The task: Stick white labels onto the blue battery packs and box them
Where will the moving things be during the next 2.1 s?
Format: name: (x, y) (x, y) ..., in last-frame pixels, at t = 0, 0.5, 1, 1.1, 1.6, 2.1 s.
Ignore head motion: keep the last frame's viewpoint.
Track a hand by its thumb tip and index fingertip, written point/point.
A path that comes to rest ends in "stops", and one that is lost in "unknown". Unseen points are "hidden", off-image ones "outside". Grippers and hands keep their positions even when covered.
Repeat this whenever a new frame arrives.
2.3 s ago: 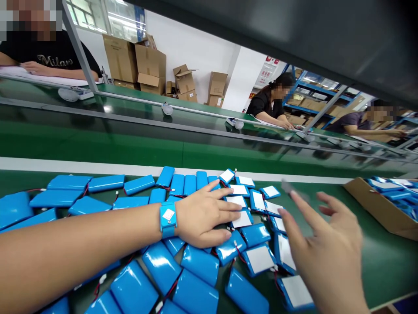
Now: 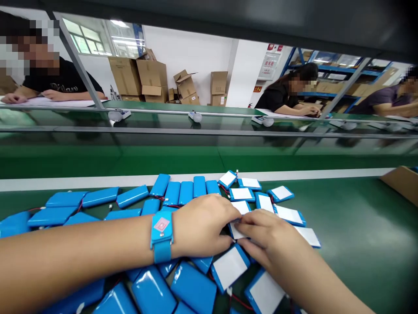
white label: (238, 229) (248, 220) (254, 221) (249, 225) (237, 225) (242, 229)
left hand: (231, 237)/(243, 226) (234, 241)/(237, 205) (230, 239)/(238, 207) (222, 216)/(234, 204) (227, 210)/(236, 209) (238, 228)/(238, 228)
right hand: (246, 233)/(234, 227) (253, 219)/(247, 222) (255, 222)/(254, 222) (246, 228)/(241, 221) (242, 228)/(230, 220) (249, 223)/(241, 228)

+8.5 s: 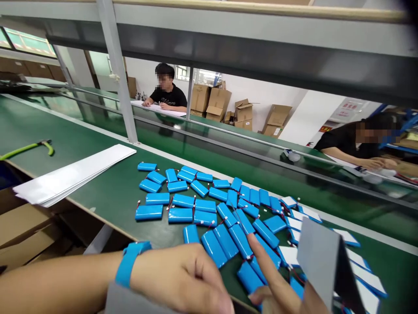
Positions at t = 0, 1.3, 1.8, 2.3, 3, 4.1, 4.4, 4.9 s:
long white label backing sheet: hidden (225, 255) (120, 179) (143, 173) stops
bunch of white labels: hidden hidden hidden (300, 208) (243, 173) (250, 176) (248, 177) (264, 186)
small white label: hidden hidden hidden (332, 180) (246, 154) (251, 155) (250, 154) (265, 165)
folded black-backed white label: hidden hidden hidden (376, 181) (259, 145) (267, 147) (263, 149) (287, 153)
left hand: (236, 306)/outside (194, 232)/(203, 229) (117, 171)/(130, 166) unknown

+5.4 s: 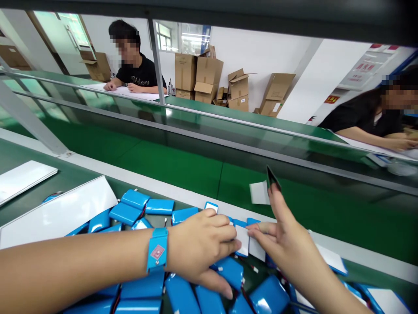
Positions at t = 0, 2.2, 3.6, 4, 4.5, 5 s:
bunch of white labels: (251, 243) (310, 229) (331, 251) (291, 277) outside outside
folded black-backed white label: (272, 179) (385, 191) outside (356, 262) outside hidden
left hand: (236, 304)/(243, 247) (296, 272)/(274, 214) outside/(288, 267) outside/(278, 313) outside/(275, 310) outside
right hand: (251, 223)/(277, 186) (321, 226)/(370, 194) (338, 252)/(403, 230) (293, 294)/(345, 266) unknown

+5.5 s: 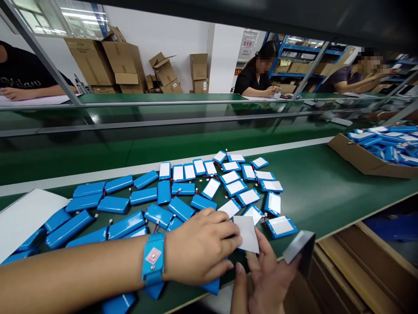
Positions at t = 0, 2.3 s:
left hand: (235, 267)/(244, 244) (193, 203)/(215, 189)

